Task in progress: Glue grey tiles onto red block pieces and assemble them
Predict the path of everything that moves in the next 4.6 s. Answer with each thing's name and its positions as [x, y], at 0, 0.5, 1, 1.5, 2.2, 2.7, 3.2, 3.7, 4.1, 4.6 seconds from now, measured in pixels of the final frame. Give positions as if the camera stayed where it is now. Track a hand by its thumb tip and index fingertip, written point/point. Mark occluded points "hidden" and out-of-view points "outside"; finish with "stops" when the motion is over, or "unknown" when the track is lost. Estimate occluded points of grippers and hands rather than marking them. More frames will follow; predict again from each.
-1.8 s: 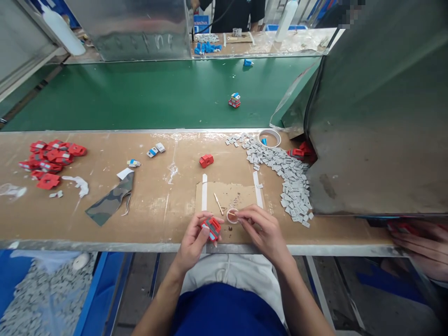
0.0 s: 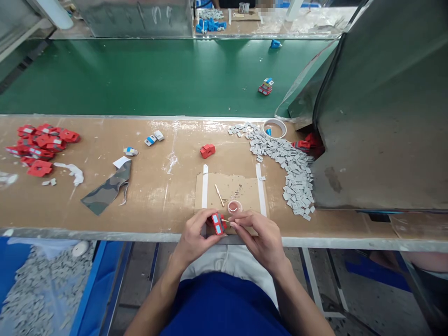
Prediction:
red block piece with blue windows: [218, 223] [217, 224] [211, 224] [207, 221] [209, 221] [210, 222] [211, 224] [211, 226] [211, 230] [214, 232]
wooden glue applicator stick: [228, 221] [228, 221] [240, 213] stops
small grey tile: hidden hidden hidden hidden [274, 166] [268, 183] [260, 207] [248, 239] [218, 230] [220, 230]
left hand: [226, 234]/[220, 215] [226, 234]/[220, 215] [218, 236]/[212, 210] [215, 233]/[209, 208] [215, 232]/[211, 208] [217, 235]/[212, 209] [218, 236]/[212, 211] [218, 240]/[212, 213] [218, 244]/[214, 217] [218, 240]/[218, 220]
right hand: [233, 224]/[237, 231] [235, 222]/[235, 229] [249, 209]/[247, 198] [259, 161]/[255, 158] [278, 170]/[270, 168] [263, 200]/[258, 202] [249, 197]/[244, 197] [249, 230]/[245, 234] [221, 230]/[218, 232] [220, 228]/[219, 237]

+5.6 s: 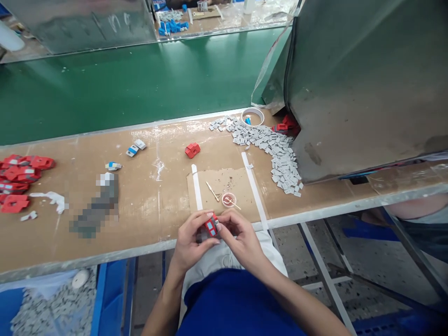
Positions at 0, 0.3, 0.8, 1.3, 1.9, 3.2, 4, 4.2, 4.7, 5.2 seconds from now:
red block piece with blue windows: [211, 227] [209, 224] [207, 226] [207, 227] [210, 230] [224, 237] [225, 239] [229, 236] [222, 247] [225, 245]
small grey tile: [216, 224] [209, 223] [205, 226] [206, 227] [212, 230] [223, 235] [224, 238] [237, 235] [220, 247] [224, 245]
left hand: [217, 240]/[211, 217] [212, 233]/[210, 214] [211, 235]/[210, 218] [212, 235]/[210, 219] [204, 239]/[202, 233] [216, 243]/[219, 241] [217, 245]/[222, 249] [223, 254]/[220, 233] [225, 254]/[227, 231] [232, 258]/[233, 232]
right hand: [216, 225]/[214, 228] [216, 229]/[213, 231] [214, 229]/[218, 239] [213, 229]/[217, 239] [212, 236]/[210, 220] [226, 244]/[221, 231] [229, 245]/[223, 233] [235, 245]/[231, 232] [232, 251]/[227, 251] [235, 249]/[235, 255]

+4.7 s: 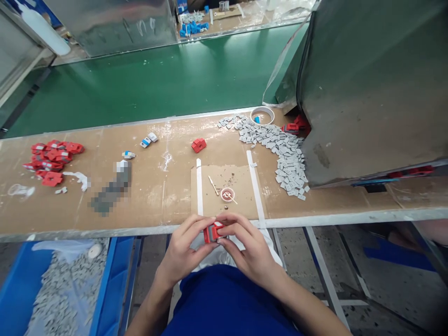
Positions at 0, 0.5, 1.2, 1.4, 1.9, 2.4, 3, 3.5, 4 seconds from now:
red block piece with blue windows: [213, 233] [216, 232] [219, 217] stops
wooden glue applicator stick: [231, 198] [231, 198] [229, 193] [231, 192] [232, 203] [227, 212] [225, 210] [228, 210] [225, 213]
left hand: [216, 241]/[219, 220] [222, 245]/[225, 222] [222, 225]/[222, 209] stops
right hand: [222, 238]/[217, 237] [224, 237]/[224, 243] [234, 192]/[228, 194] [234, 192]/[232, 196] [240, 201]/[239, 201] [229, 210]/[228, 214] [228, 208]/[225, 211] [232, 208]/[227, 212] [227, 210]/[224, 214]

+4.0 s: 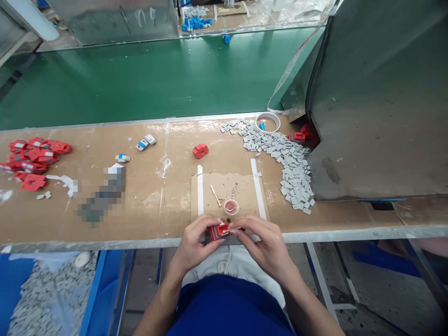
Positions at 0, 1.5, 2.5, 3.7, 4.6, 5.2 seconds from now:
red block piece with blue windows: [219, 231] [148, 281] [207, 265] [228, 231] hidden [249, 306]
wooden glue applicator stick: [230, 230] [233, 211] [233, 211] hidden hidden hidden
white and blue block piece: [150, 139] [150, 140] [235, 257] [239, 212] hidden [253, 249]
left hand: [223, 239]/[222, 226] [143, 293]/[151, 260] [198, 288]/[213, 230] [231, 236]/[235, 214] unknown
right hand: [233, 228]/[230, 233] [151, 147]/[146, 143] [244, 260]/[223, 233] [249, 216]/[233, 201] unknown

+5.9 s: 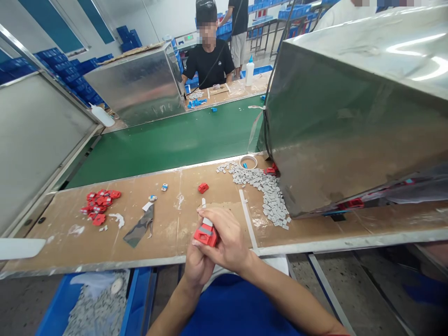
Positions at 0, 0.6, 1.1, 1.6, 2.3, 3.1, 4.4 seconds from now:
red block piece with blue windows: [206, 236] [203, 246] [209, 245] [216, 250] [218, 274] [202, 261] [186, 251]
white and blue block piece: [208, 223] [206, 231] [212, 231] [219, 237] [226, 261] [208, 250] [191, 240]
left hand: [202, 234]/[212, 215] [199, 244]/[211, 219] [203, 248]/[211, 222] [206, 257]/[214, 226] [215, 270]/[224, 241] [194, 263]/[213, 232] [180, 245]/[198, 220]
right hand: [193, 242]/[196, 216] [185, 255]/[192, 223] [194, 257]/[198, 225] [197, 266]/[195, 226] [203, 296]/[199, 250] [184, 264]/[184, 232] [169, 254]/[168, 228]

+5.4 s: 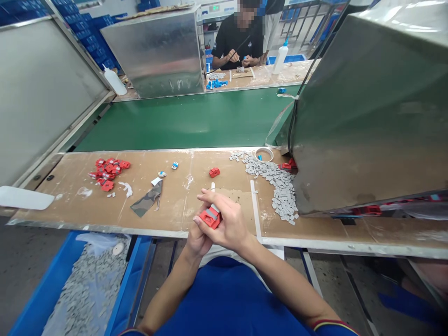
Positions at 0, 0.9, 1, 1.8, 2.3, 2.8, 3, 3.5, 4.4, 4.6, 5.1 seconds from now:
red block piece with blue windows: [211, 217] [212, 217] [213, 217] [216, 216] [215, 216] [216, 218] [217, 219] [220, 220] [230, 231] [236, 254] [239, 259]
white and blue block piece: [215, 208] [216, 208] [217, 208] [221, 207] [220, 208] [221, 210] [222, 210] [225, 212] [236, 224] [244, 244] [246, 248]
left hand: [211, 213]/[218, 208] [208, 213]/[219, 206] [209, 212]/[221, 207] [210, 210]/[224, 197] [210, 213]/[221, 193] [211, 215]/[222, 196] [212, 216]/[223, 197] [216, 216]/[228, 202] [223, 232]/[234, 212] [236, 249]/[244, 229] [231, 252]/[246, 234]
right hand: [195, 217]/[195, 201] [197, 216]/[200, 201] [199, 214]/[201, 199] [203, 212]/[204, 196] [201, 213]/[203, 198] [201, 217]/[203, 201] [203, 216]/[204, 198] [206, 216]/[209, 196] [214, 232]/[216, 204] [226, 263]/[232, 223] [225, 270]/[232, 227]

